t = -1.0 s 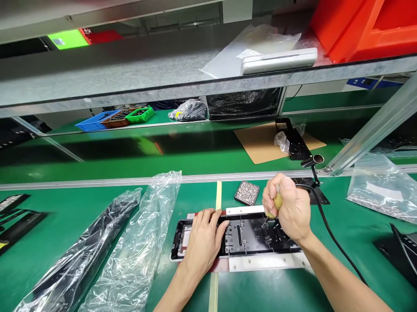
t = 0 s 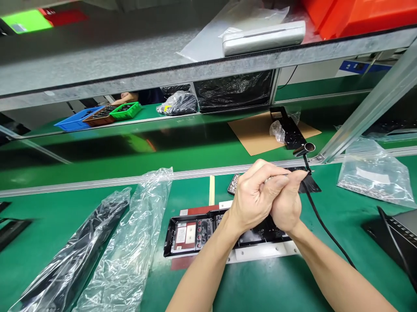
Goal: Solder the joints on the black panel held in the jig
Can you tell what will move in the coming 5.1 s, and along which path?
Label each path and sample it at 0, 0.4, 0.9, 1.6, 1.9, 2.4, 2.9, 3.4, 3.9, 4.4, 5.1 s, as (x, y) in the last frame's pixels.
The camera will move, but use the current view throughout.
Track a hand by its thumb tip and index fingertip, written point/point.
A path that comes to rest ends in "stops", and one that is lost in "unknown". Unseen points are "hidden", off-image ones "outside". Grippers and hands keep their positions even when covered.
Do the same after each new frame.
right hand: (295, 174)/(266, 192) (296, 177)/(266, 197) (283, 178)/(270, 197) (281, 178)/(271, 199) (281, 178)/(268, 197) (282, 177)/(270, 199) (281, 178)/(272, 200) (282, 176)/(275, 200) (280, 177)/(268, 197) stops

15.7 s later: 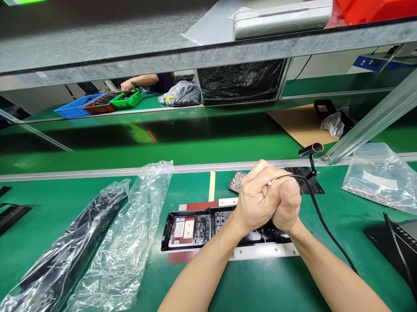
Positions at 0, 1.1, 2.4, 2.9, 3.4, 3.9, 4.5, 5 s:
soldering iron with yellow-wrapped handle: (270, 187) (270, 188) (272, 188) (274, 191) (278, 191) (282, 191) (286, 190) (286, 191)
left hand: (291, 181)/(295, 181) (293, 182)/(295, 182) (295, 181)/(300, 182) (268, 181)/(277, 145) (219, 209)/(219, 195) (219, 214)/(217, 202) stops
right hand: (283, 180)/(275, 199) (285, 182)/(272, 201) (288, 179)/(276, 201) (285, 173)/(273, 199) (294, 167)/(277, 193) (304, 166)/(283, 194) (311, 164)/(289, 195) (307, 164)/(288, 196)

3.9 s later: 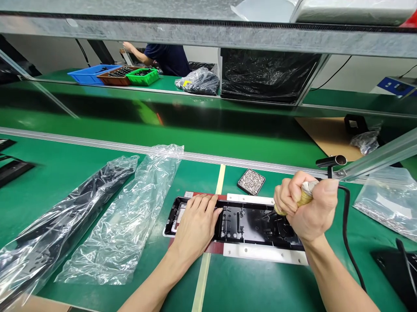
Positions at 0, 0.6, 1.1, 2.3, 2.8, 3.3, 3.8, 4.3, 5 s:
right hand: (335, 176)/(298, 200) (344, 175)/(304, 203) (339, 175)/(304, 203) (334, 176)/(300, 203) stops

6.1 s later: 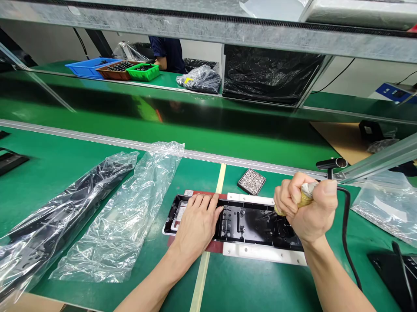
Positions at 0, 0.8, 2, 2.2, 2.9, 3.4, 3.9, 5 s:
soldering iron with yellow-wrapped handle: (302, 198) (309, 197) (291, 217) (289, 216) (278, 212) (281, 215) (285, 212) (267, 213)
left hand: (220, 207)/(219, 195) (220, 207)/(218, 195) (226, 204)/(225, 193) (226, 205)/(224, 193) (226, 204)/(225, 193) (228, 203)/(227, 193) (231, 202)/(228, 192) (275, 196)/(275, 165)
right hand: (331, 175)/(298, 202) (332, 175)/(307, 205) (322, 184)/(293, 221) (317, 185)/(290, 222) (290, 183)/(280, 197) (300, 183)/(291, 211) (303, 177)/(298, 210) (277, 178)/(265, 207)

